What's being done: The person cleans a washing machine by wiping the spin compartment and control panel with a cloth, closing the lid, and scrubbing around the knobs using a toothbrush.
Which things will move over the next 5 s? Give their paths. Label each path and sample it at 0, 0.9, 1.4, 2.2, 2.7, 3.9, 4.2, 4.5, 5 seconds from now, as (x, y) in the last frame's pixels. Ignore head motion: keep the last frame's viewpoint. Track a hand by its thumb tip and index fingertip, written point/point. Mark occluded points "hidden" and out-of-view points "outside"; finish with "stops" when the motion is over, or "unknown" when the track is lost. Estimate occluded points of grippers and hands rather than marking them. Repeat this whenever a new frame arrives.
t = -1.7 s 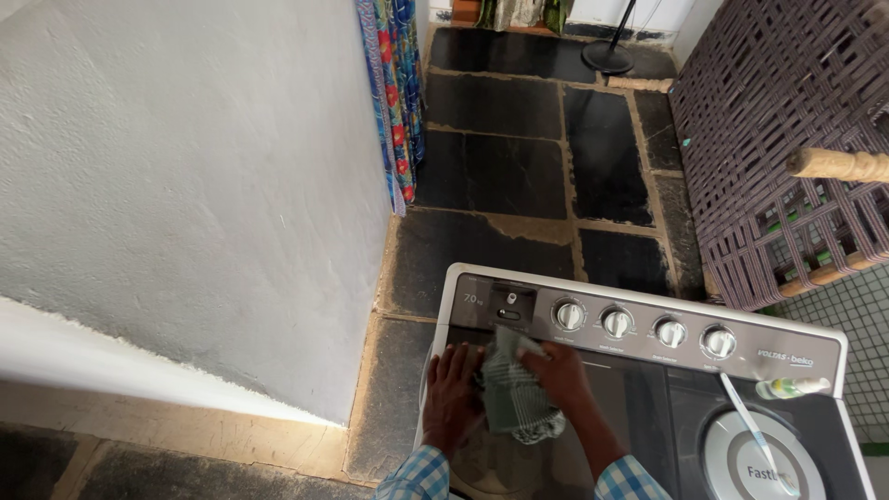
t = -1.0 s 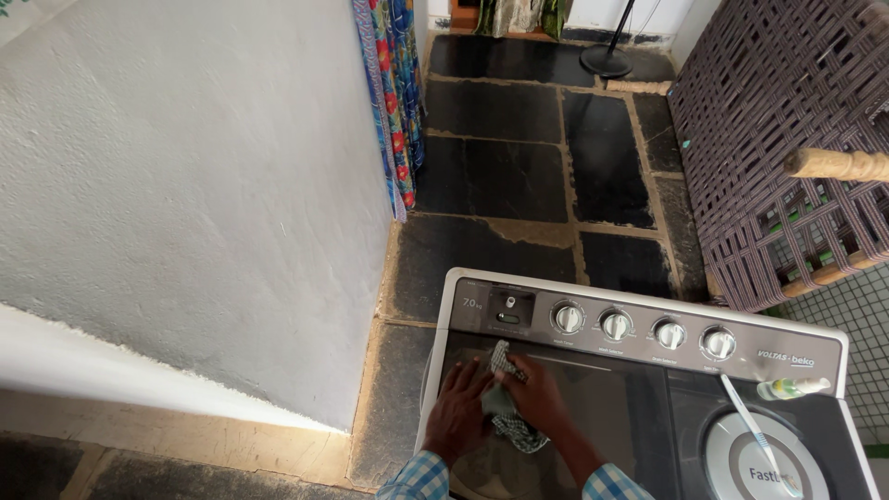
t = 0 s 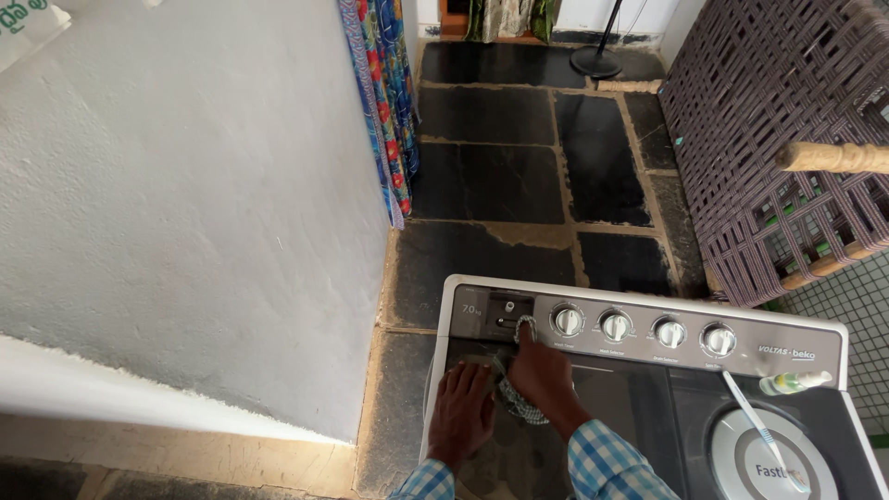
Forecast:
green checkered cloth: (514, 389) (510, 395) (515, 388) (501, 400) (493, 380) (458, 351) (445, 353) (440, 355) (458, 355)
left hand: (490, 395)/(484, 365) (485, 401)/(482, 371) (488, 393)/(483, 374) (476, 399)/(476, 373) (488, 404)/(466, 366) (479, 396)/(475, 378) (478, 394)/(474, 380) (478, 395)/(476, 387) (481, 398)/(477, 375)
right hand: (517, 361)/(530, 319) (508, 356)/(532, 330) (512, 351)/(533, 315) (499, 378)/(501, 336) (486, 346)/(501, 309) (473, 322)/(501, 295) (450, 322)/(469, 281) (446, 331)/(451, 287) (468, 330)/(479, 291)

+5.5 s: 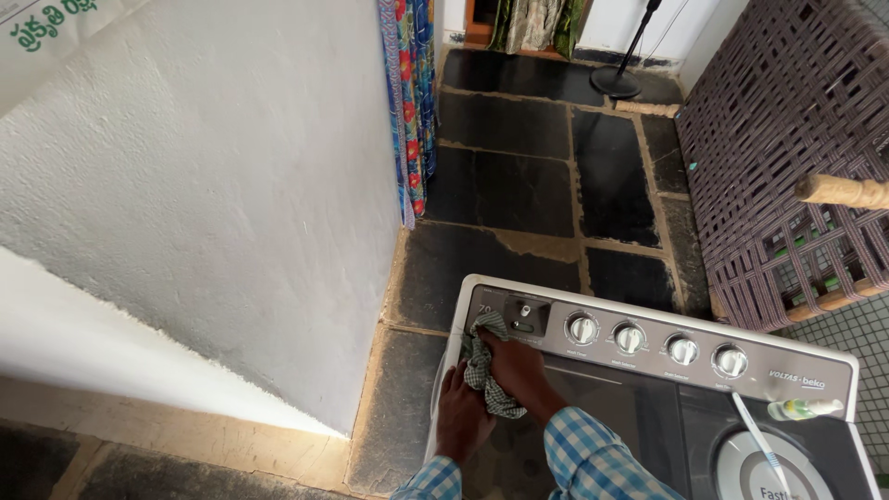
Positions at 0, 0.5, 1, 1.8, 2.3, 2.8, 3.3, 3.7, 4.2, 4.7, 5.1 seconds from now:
green checkered cloth: (483, 367) (480, 365) (515, 409) (627, 447) (587, 430) (516, 414) (513, 411) stops
white and blue toothbrush: (761, 442) (761, 442) (761, 442) (737, 409) (687, 414) (578, 383) (563, 354) (565, 353) (571, 349) (568, 344) (554, 359)
left hand: (493, 398)/(484, 375) (498, 400)/(485, 369) (478, 392)/(480, 373) (627, 443)/(633, 424) (582, 422)/(589, 409) (512, 406)/(504, 382) stops
right hand: (497, 352)/(478, 328) (496, 353)/(500, 311) (534, 391)/(539, 352) (723, 408)/(742, 386) (690, 375)/(697, 362) (605, 397)/(609, 403) (584, 377)/(572, 357) (583, 370)/(571, 360) (588, 368)/(577, 357) (572, 372)/(570, 340) (558, 386)/(557, 373)

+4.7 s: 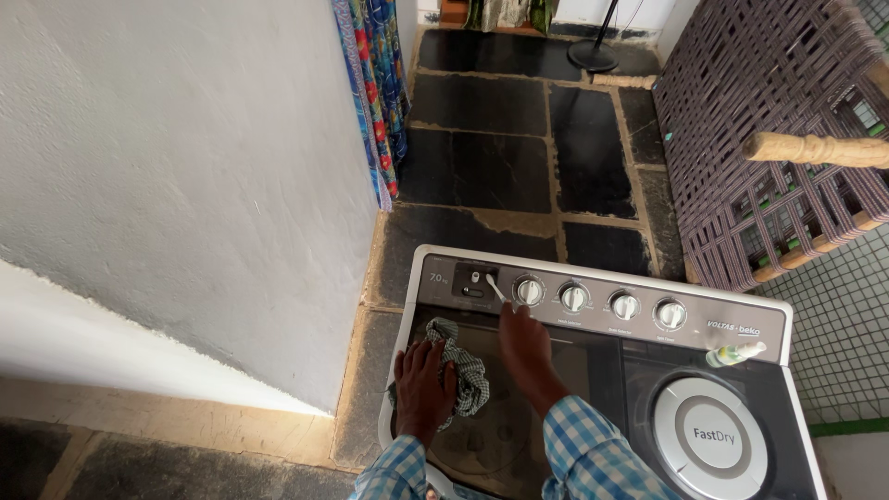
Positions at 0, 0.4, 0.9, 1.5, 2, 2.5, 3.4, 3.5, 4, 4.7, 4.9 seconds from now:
white and blue toothbrush: (506, 303) (492, 317) (459, 300) (438, 292) (463, 278) (470, 271) (508, 282) (501, 281) (480, 289) (491, 305) (499, 305)
right hand: (511, 329)/(510, 300) (497, 343)/(498, 331) (456, 316)/(465, 297) (445, 284)/(445, 292) (475, 301)/(470, 281) (495, 294)/(476, 273) (524, 306)/(514, 283) (517, 306)/(507, 283) (502, 307)/(490, 285) (510, 324)/(499, 306) (521, 329)/(509, 309)

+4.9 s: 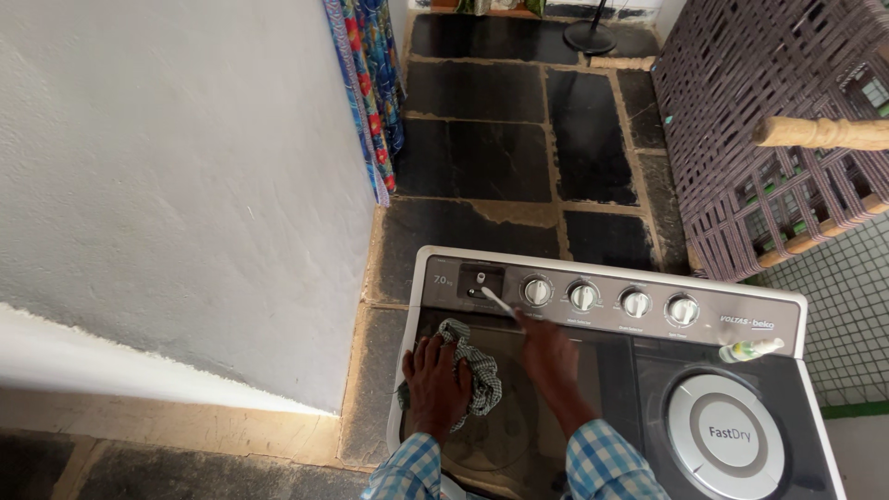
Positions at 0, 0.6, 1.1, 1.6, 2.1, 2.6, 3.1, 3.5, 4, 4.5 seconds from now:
white and blue toothbrush: (511, 312) (508, 317) (502, 318) (471, 336) (477, 309) (505, 309) (529, 303) (532, 320) (530, 322) (506, 316)
left hand: (463, 361)/(452, 344) (462, 362)/(452, 345) (461, 362)/(451, 343) (461, 361)/(450, 342) (461, 363)/(450, 344) (461, 363)/(450, 344) (462, 361)/(451, 344) (461, 361)/(451, 344) (482, 362)/(466, 330) (508, 322)/(504, 311)
right hand: (533, 334)/(520, 314) (516, 335)/(512, 314) (508, 342)/(507, 321) (488, 348)/(480, 327) (479, 326)/(480, 301) (512, 342)/(508, 314) (528, 338)/(531, 306) (537, 352)/(537, 319) (528, 349)/(539, 321) (517, 396)/(529, 348)

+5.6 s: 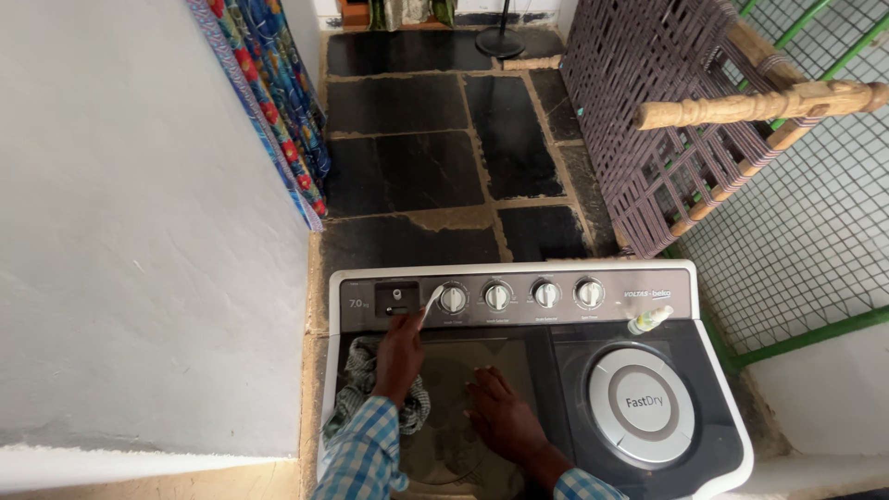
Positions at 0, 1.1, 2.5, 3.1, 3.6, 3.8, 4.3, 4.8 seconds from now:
white and blue toothbrush: (424, 317) (444, 343) (473, 321) (476, 324) (476, 329) (471, 331) (467, 332) (493, 334)
left hand: (416, 330)/(423, 311) (448, 336)/(437, 331) (454, 357)/(432, 332) (452, 355)/(430, 332) (447, 358)/(427, 332) (448, 360)/(426, 332) (453, 357)/(440, 318) (466, 359)/(444, 304)
right hand: (470, 415)/(469, 388) (470, 412)/(470, 387) (491, 338)/(490, 329) (496, 344)/(493, 332) (496, 348)/(489, 329) (489, 348)/(485, 330) (487, 365)/(477, 333) (506, 355)/(501, 335)

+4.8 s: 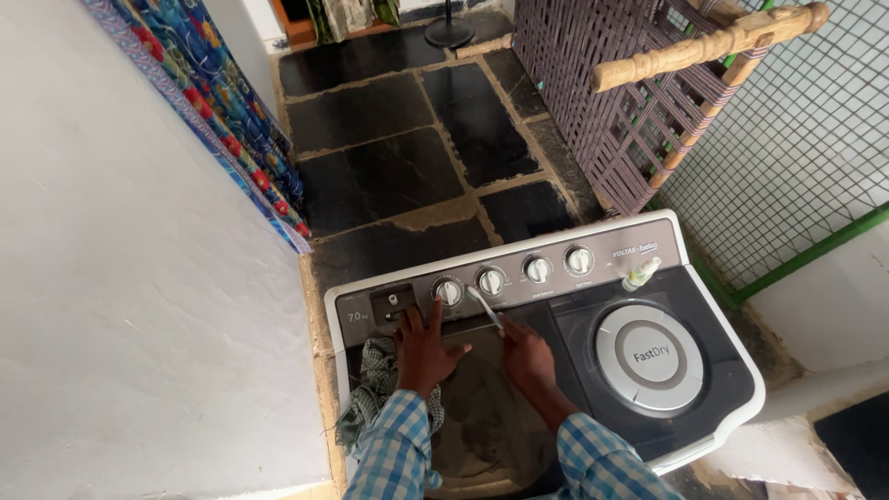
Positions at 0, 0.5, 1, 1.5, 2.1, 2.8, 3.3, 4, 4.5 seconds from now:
white and blue toothbrush: (490, 314) (483, 306) (480, 291) (463, 287) (477, 308) (473, 305) (475, 299) stops
left hand: (469, 343)/(437, 295) (469, 349)/(435, 295) (469, 349)/(435, 296) (468, 348)/(433, 295) (469, 349)/(435, 295) (466, 351)/(420, 298) stops
right hand: (506, 332)/(499, 314) (494, 322)/(492, 305) (499, 312)/(490, 294) (484, 299)/(467, 282) (486, 332)/(486, 311) (502, 317)/(484, 301) (502, 303)/(484, 295) (509, 308)/(493, 298) (496, 310)/(491, 295)

